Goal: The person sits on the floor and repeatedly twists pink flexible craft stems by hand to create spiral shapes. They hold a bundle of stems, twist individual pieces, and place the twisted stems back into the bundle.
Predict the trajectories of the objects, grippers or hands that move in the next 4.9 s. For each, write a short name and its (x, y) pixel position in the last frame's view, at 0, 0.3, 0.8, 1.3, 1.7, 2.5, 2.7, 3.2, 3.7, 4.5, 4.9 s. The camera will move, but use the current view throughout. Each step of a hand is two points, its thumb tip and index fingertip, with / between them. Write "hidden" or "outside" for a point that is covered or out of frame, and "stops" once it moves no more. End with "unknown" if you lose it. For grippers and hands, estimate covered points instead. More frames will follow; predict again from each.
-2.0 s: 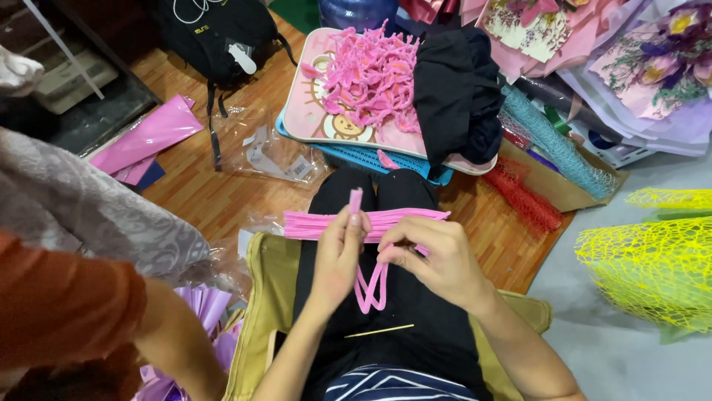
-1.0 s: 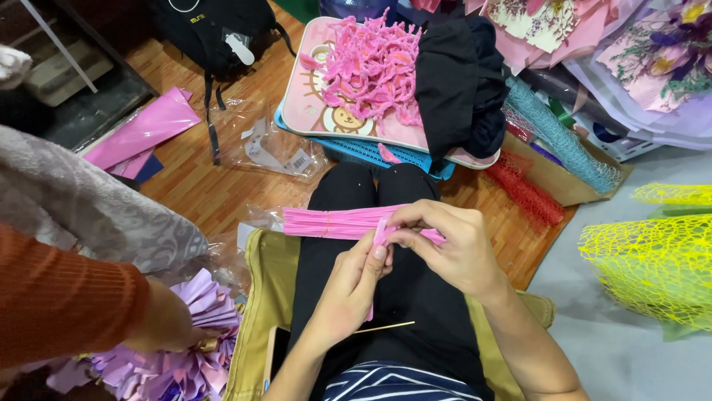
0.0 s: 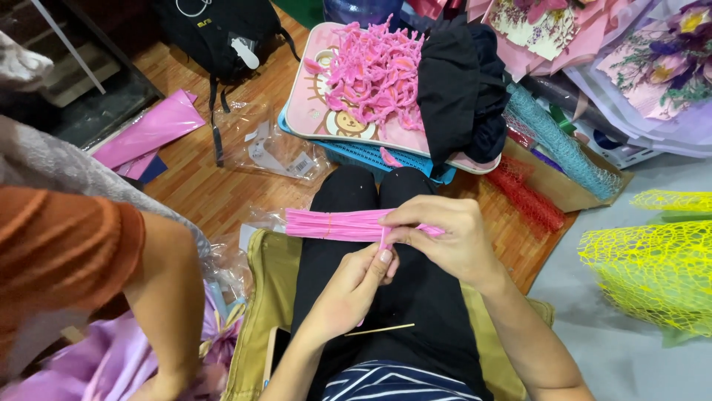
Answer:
folded pink pipe cleaner piece: (383, 245) (382, 244) (386, 245) (391, 242) (389, 236) (332, 234) (332, 231) (334, 238) (337, 244) (333, 254) (318, 255)
left hand: (388, 249)/(388, 279) (387, 251)/(387, 278) (391, 250)/(403, 254) (396, 248)/(399, 258) (394, 244)/(398, 256) (278, 205)/(308, 211) (284, 212)/(315, 224) (269, 212)/(295, 220) (270, 217)/(292, 224) (255, 239)/(279, 248) (235, 242)/(260, 252)
right hand: (386, 234)/(385, 223) (387, 233)/(387, 221) (393, 238)/(389, 237) (401, 241)/(396, 236) (399, 240)/(393, 236) (368, 267)/(366, 263) (388, 251)/(387, 260) (371, 263)/(375, 259) (371, 275)/(376, 267) (381, 263)/(388, 259) (358, 280)/(367, 263)

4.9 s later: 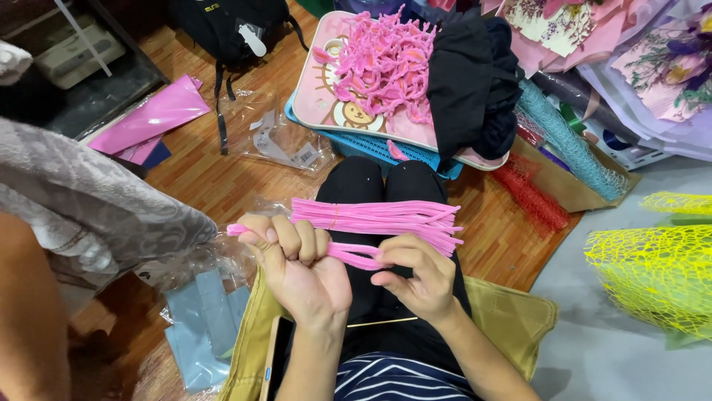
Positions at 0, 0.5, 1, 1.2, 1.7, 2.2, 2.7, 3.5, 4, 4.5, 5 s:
folded pink pipe cleaner piece: (328, 247) (325, 248) (327, 246) (328, 245) (365, 231) (369, 233) (384, 207) (374, 205) (358, 215) stops
left hand: (245, 232)/(270, 242) (245, 236)/(272, 245) (248, 225)/(271, 237) (254, 222)/(275, 236) (341, 176)/(360, 185) (353, 175)/(369, 190) (375, 184)/(396, 204) (367, 192)/(385, 217) (341, 208)/(355, 224) stops
right hand: (368, 274)/(377, 257) (368, 257)/(371, 257) (375, 263)/(381, 268) (375, 262)/(385, 264) (384, 245)/(376, 240) (389, 253)/(371, 250) (376, 225)/(378, 232) (375, 219)/(377, 210) (369, 216)/(371, 216) (366, 222)/(365, 216) (368, 222)/(367, 222)

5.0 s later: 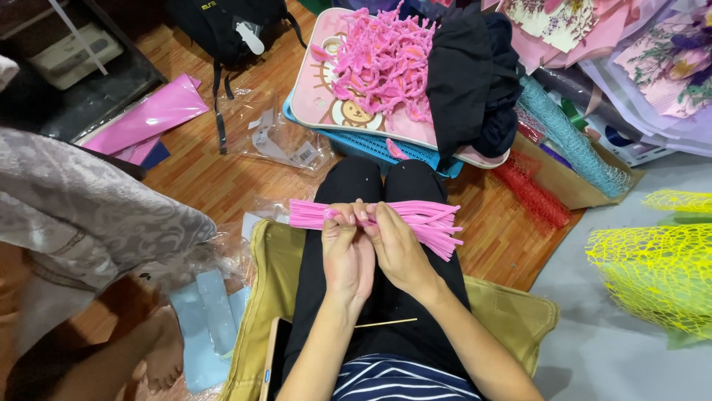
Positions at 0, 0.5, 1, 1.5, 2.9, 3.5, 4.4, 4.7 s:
left hand: (336, 211)/(348, 226) (330, 214)/(342, 224) (327, 214)/(340, 223) (328, 217)/(342, 223) (336, 220)/(346, 229) (345, 207)/(356, 199) (358, 207)/(368, 203) (360, 206)/(370, 204)
right hand: (364, 223)/(363, 223) (364, 219)/(363, 233) (365, 230)/(366, 222) (362, 223)/(365, 223) (367, 213)/(361, 232) (362, 212)/(358, 203) (368, 216)/(365, 212) (367, 213)/(368, 211)

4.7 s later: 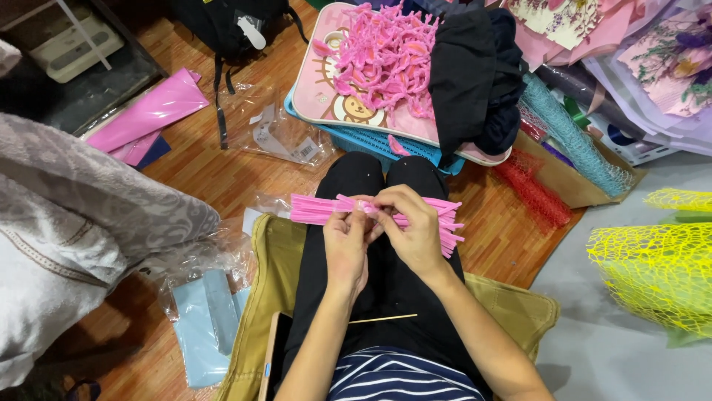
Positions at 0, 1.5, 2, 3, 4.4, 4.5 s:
folded pink pipe cleaner piece: (365, 207) (363, 192) (375, 216) (307, 189) (270, 186) (274, 187)
long pink pipe cleaner: hidden (467, 242) (394, 227) (346, 188) (325, 227) (328, 229)
left hand: (362, 201)/(372, 199) (364, 189)/(370, 192) (380, 211)/(392, 213) (293, 183)/(326, 188) (244, 176)/(284, 180) (252, 175)/(288, 181)
right hand: (369, 208)/(371, 207) (483, 237)/(471, 235) (399, 223)/(399, 227) (418, 206)/(399, 185) (371, 244)/(365, 245) (373, 247)/(369, 249)

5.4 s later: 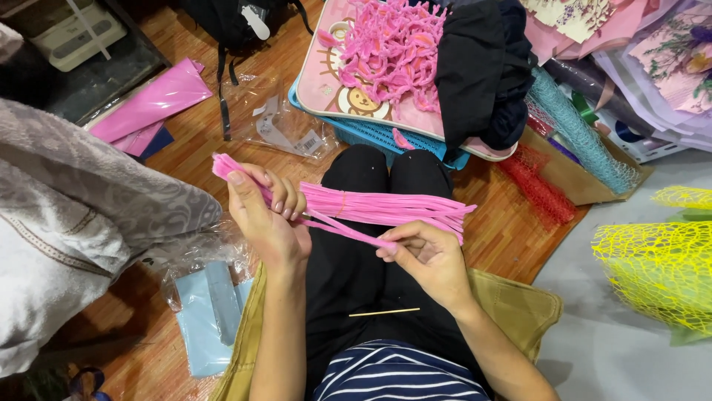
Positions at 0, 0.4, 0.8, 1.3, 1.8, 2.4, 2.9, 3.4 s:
folded pink pipe cleaner piece: (243, 178) (236, 177) (238, 178) (258, 181) (250, 177) (329, 189) (317, 187) (238, 166)
long pink pipe cleaner: (334, 226) (333, 235) (327, 228) (331, 228) (321, 235) (343, 240) (340, 236) (334, 237)
left hand: (227, 173)/(264, 180) (224, 171)/(260, 179) (227, 175)/(263, 179) (239, 172)/(278, 196) (231, 171)/(276, 185) (321, 178)/(345, 217) (302, 172)/(325, 213) (229, 169)/(273, 197)
right hand: (387, 246)/(383, 234) (376, 262)/(370, 245) (375, 251)/(369, 246) (392, 237)/(392, 240) (363, 267)/(374, 273) (346, 221)/(345, 214) (349, 222)/(349, 220) (357, 241)/(345, 233)

